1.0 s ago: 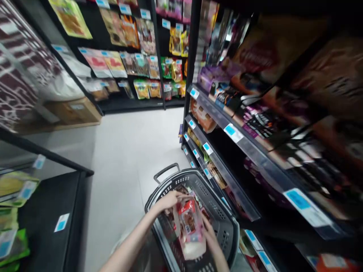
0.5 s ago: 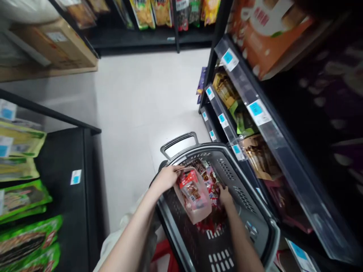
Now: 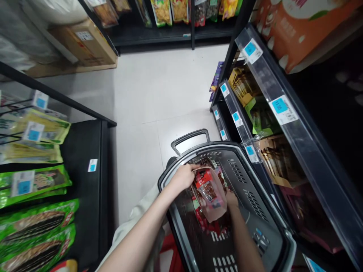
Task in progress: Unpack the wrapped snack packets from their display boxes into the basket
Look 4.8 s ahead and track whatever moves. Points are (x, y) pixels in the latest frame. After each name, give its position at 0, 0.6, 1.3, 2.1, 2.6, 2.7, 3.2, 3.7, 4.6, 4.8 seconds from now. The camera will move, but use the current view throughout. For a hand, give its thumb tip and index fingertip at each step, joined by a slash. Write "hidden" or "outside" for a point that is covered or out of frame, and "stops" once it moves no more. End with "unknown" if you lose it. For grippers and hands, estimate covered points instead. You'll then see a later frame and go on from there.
pink snack display box: (209, 194) (212, 191) hidden (200, 206) (203, 199) (203, 199) (206, 192) (208, 188) (196, 203) (194, 198)
red wrapped snack packet: hidden (254, 212) (214, 178) hidden hidden hidden hidden hidden hidden hidden
red wrapped snack packet: hidden hidden hidden hidden (219, 178) (219, 179) (224, 191) hidden hidden hidden
right hand: (223, 192)/(226, 191) (271, 217)/(274, 206) (215, 195)/(210, 191) (216, 180)/(217, 177) (216, 183)/(220, 184) (218, 183)/(221, 184) (226, 197)/(226, 195) unknown

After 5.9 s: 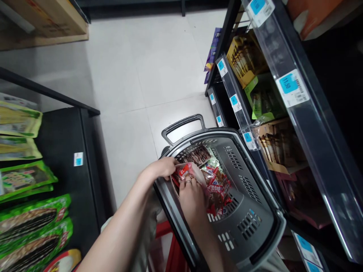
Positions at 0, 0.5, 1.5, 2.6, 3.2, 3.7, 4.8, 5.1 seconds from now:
pink snack display box: (190, 180) (193, 186) (193, 183) (193, 183) (192, 182) (191, 180) (196, 184) (196, 182)
red wrapped snack packet: hidden (224, 186) (192, 174) hidden hidden hidden hidden hidden
red wrapped snack packet: hidden hidden hidden (222, 197) (191, 173) (192, 171) hidden hidden
red wrapped snack packet: hidden hidden hidden hidden hidden hidden (230, 209) (207, 188)
left hand: (172, 171)/(179, 170) (174, 169)/(179, 167) (174, 169)/(183, 168) (174, 168)/(185, 164) (176, 167)/(186, 164) (174, 168)/(185, 165) (176, 167)/(187, 162) (175, 168)/(187, 162)
right hand: (184, 186)/(181, 181) (223, 190)/(226, 189) (196, 187)/(190, 179) (229, 185)/(230, 188) (201, 182)/(195, 173) (195, 178)/(189, 172) (237, 207)/(238, 208) (214, 203)/(210, 202)

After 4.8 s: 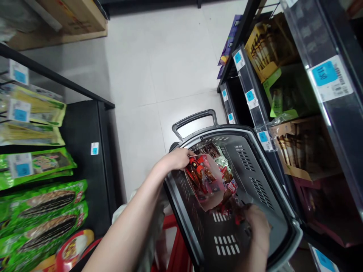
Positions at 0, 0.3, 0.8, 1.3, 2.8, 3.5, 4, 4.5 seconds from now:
pink snack display box: (205, 181) (204, 180) (202, 174) (200, 185) (203, 170) (208, 161) (201, 160) (198, 157)
red wrapped snack packet: (238, 211) (217, 187) (201, 169) hidden hidden hidden hidden hidden
red wrapped snack packet: hidden hidden hidden (221, 174) (200, 168) hidden hidden hidden
left hand: (185, 162)/(196, 159) (184, 163)/(196, 158) (184, 163)/(196, 159) (181, 164)/(195, 161) (183, 159)/(192, 158) (188, 156)/(191, 155) (192, 166)/(192, 165) (189, 164)/(192, 163)
right hand: (246, 210)/(246, 211) (224, 204)/(219, 202) (199, 185)/(193, 176) (224, 176)/(226, 176) (202, 187)/(198, 179) (247, 197)/(248, 188) (224, 205)/(220, 200) (213, 209)/(211, 203)

